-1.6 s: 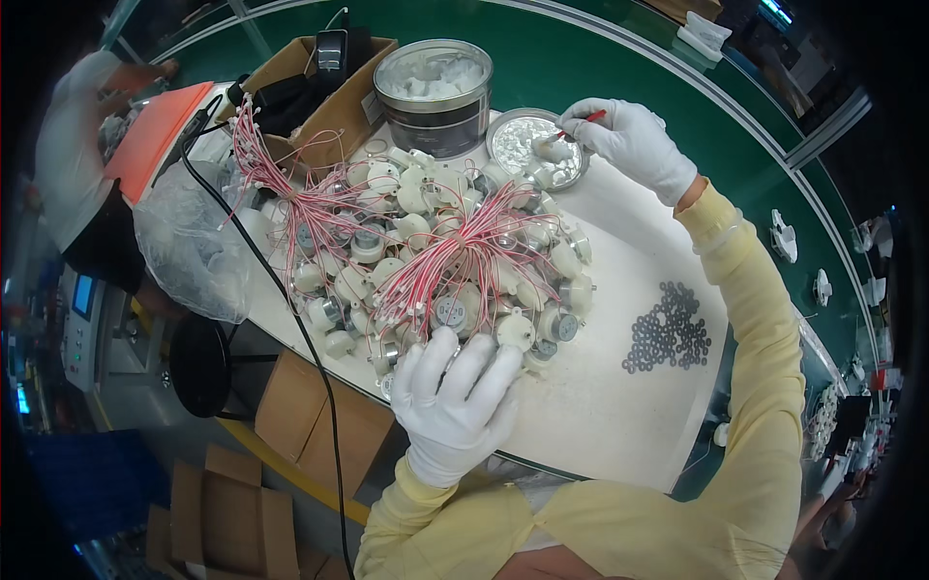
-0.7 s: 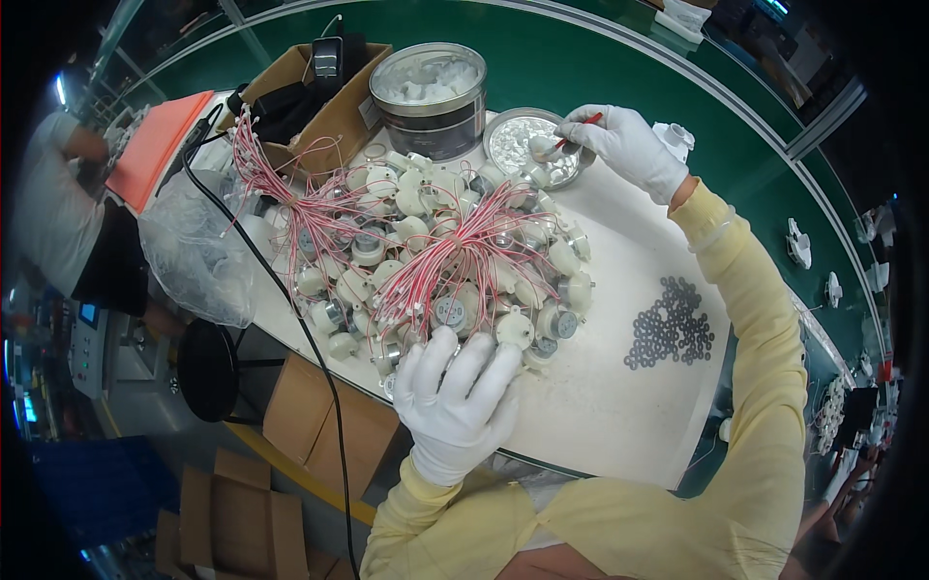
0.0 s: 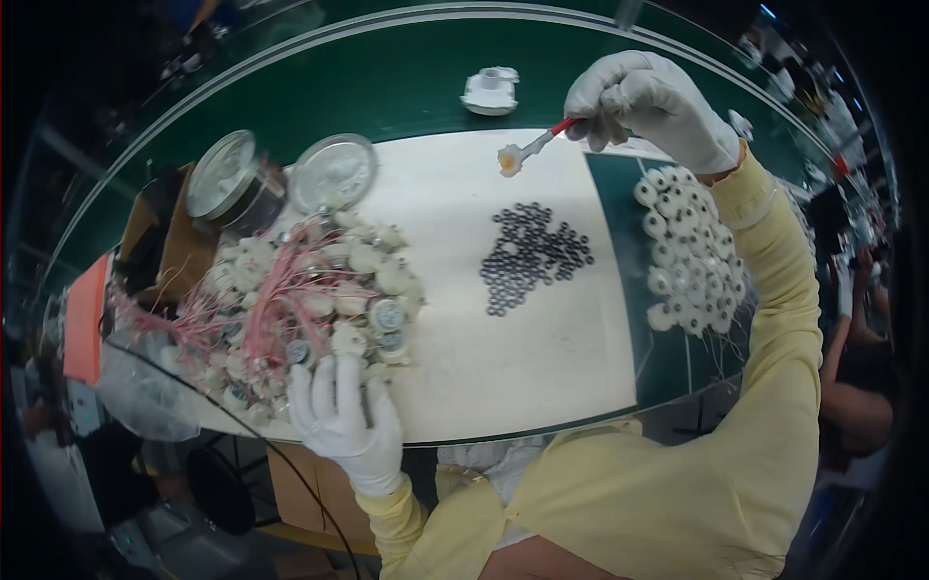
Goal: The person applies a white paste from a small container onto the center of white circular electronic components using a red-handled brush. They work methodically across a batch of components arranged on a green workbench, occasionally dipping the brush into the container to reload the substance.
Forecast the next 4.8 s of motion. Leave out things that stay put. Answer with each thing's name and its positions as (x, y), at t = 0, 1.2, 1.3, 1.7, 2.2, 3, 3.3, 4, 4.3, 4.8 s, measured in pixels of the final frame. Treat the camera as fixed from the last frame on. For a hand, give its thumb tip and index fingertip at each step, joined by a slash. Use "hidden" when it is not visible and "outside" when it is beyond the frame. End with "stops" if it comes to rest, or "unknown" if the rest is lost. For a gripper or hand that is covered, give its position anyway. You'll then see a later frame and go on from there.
red-handled brush: (560, 128) (675, 180) (673, 181) (671, 180) (676, 182) (687, 178) (689, 181) (705, 176) stops
left hand: (361, 383)/(343, 357) (337, 395)/(318, 367) (337, 394)/(318, 366) (332, 390)/(317, 365) (336, 393)/(316, 366) (337, 391)/(313, 367) stops
right hand: (606, 94)/(576, 113) (702, 171)/(682, 170) (701, 172)/(681, 172) (697, 173)/(679, 173) (702, 176)/(684, 176) (713, 173)/(694, 171) (717, 177)/(697, 175) (731, 176)/(712, 171) stops

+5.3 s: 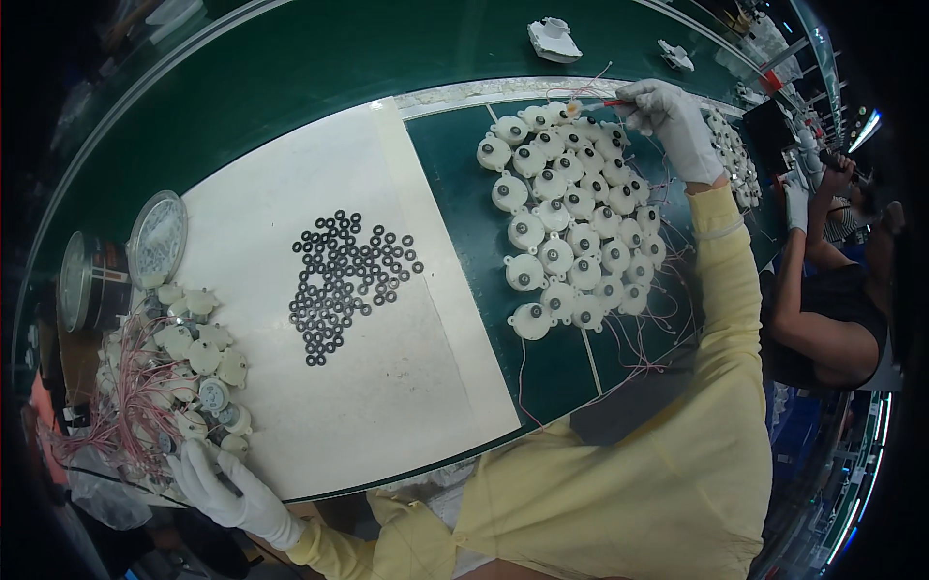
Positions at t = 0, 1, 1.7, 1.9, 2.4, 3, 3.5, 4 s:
red-handled brush: (614, 103) (609, 104) (609, 112) (616, 115) (607, 106) (607, 60) (580, 79) (635, 114)
right hand: (643, 98)/(621, 93) (639, 100)/(611, 92) (637, 106)/(616, 104) (646, 108)/(623, 103) (634, 101)/(609, 93) (640, 60)/(608, 53) (611, 63)/(587, 66) (665, 106)/(645, 102)

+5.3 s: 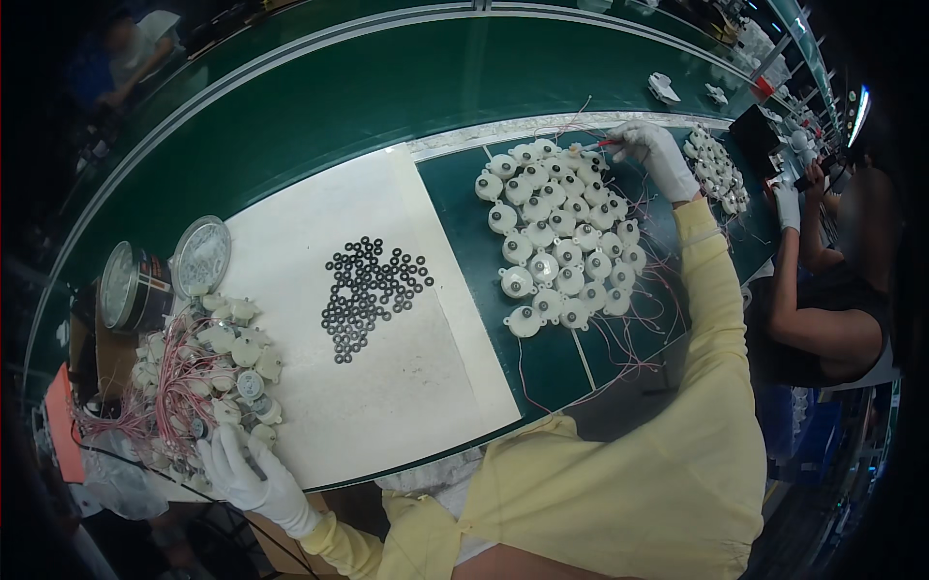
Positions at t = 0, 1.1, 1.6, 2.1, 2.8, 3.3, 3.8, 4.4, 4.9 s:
red-handled brush: (607, 144) (610, 147) (629, 153) (630, 158) (631, 144) (643, 166) (638, 166) (633, 164) (638, 174)
right hand: (632, 135)/(614, 134) (635, 139)/(618, 138) (655, 146)/(636, 144) (653, 152)/(635, 149) (660, 130)/(634, 129) (653, 165)/(636, 156) (648, 167)/(634, 159) (646, 161)/(628, 157) (652, 175)/(634, 169)

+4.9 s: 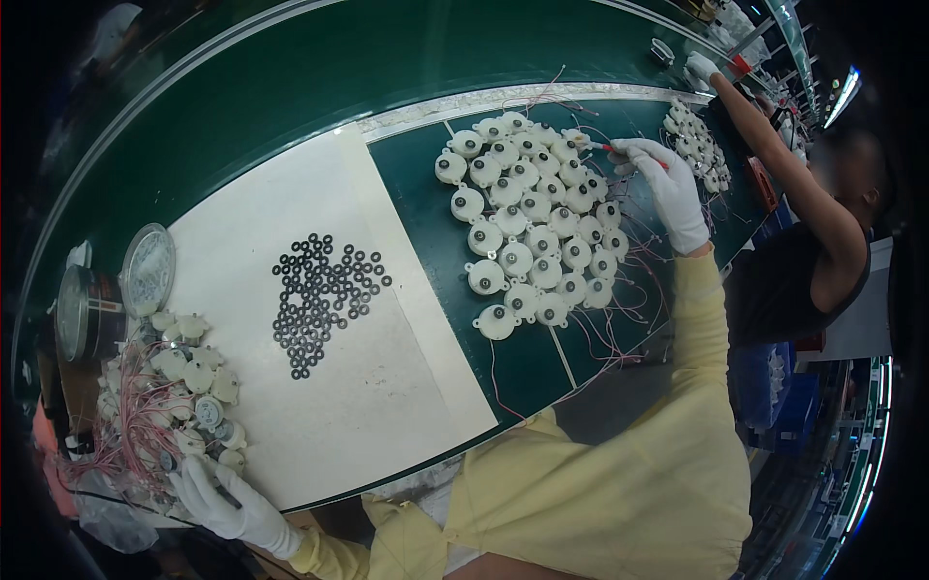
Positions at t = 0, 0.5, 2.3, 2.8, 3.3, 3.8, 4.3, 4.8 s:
red-handled brush: (618, 151) (629, 158) (576, 151) (568, 148) (551, 152) (552, 152) (540, 165) (536, 171)
right hand: (634, 152)/(614, 145) (650, 163)/(630, 151) (596, 150)/(572, 141) (583, 144)/(559, 136) (571, 156)/(549, 149) (569, 153)/(548, 146) (561, 171)/(537, 162) (558, 174)/(534, 165)

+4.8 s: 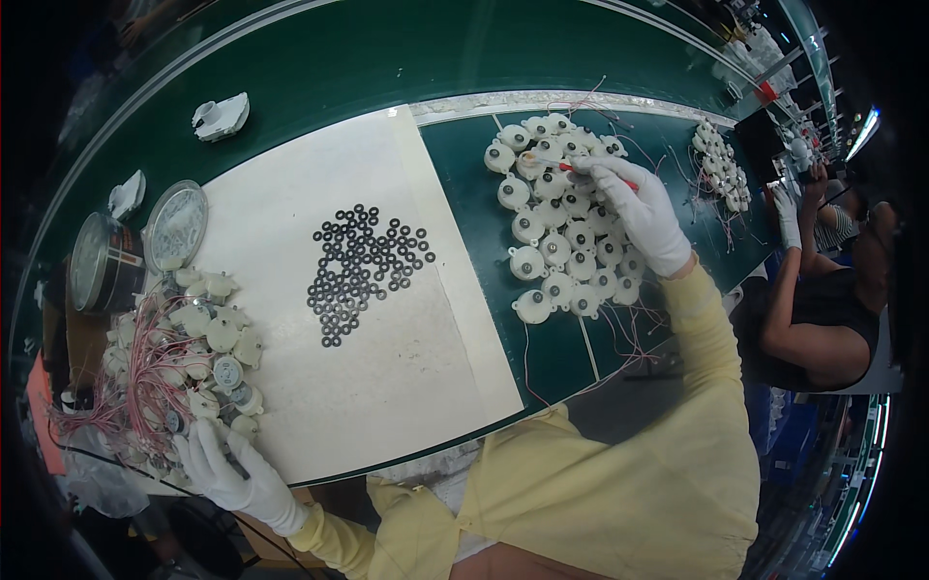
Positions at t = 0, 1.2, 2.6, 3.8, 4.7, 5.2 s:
red-handled brush: (578, 170) (609, 176) (632, 174) (635, 185) (664, 165) (646, 165)
right hand: (598, 174)/(576, 165) (627, 179)/(604, 171) (646, 191)/(626, 178) (652, 202)/(631, 191) (678, 198)/(668, 160) (667, 192)/(650, 159)

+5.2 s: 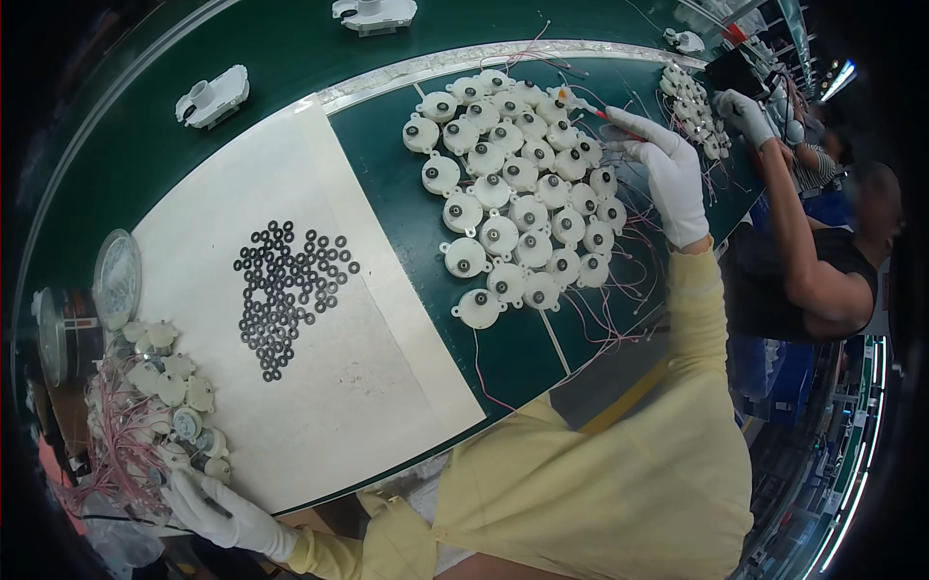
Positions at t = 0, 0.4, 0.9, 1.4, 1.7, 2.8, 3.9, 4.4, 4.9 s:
red-handled brush: (607, 117) (607, 121) (606, 120) (606, 119) (611, 118) (623, 133) (604, 136) (616, 130) (610, 130)
right hand: (635, 146)/(611, 110) (635, 150)/(611, 114) (638, 147)/(608, 114) (647, 140)/(609, 114) (652, 134)/(615, 111) (660, 163)/(630, 129) (636, 163)/(607, 128) (656, 153)/(623, 120) (651, 142)/(617, 123)

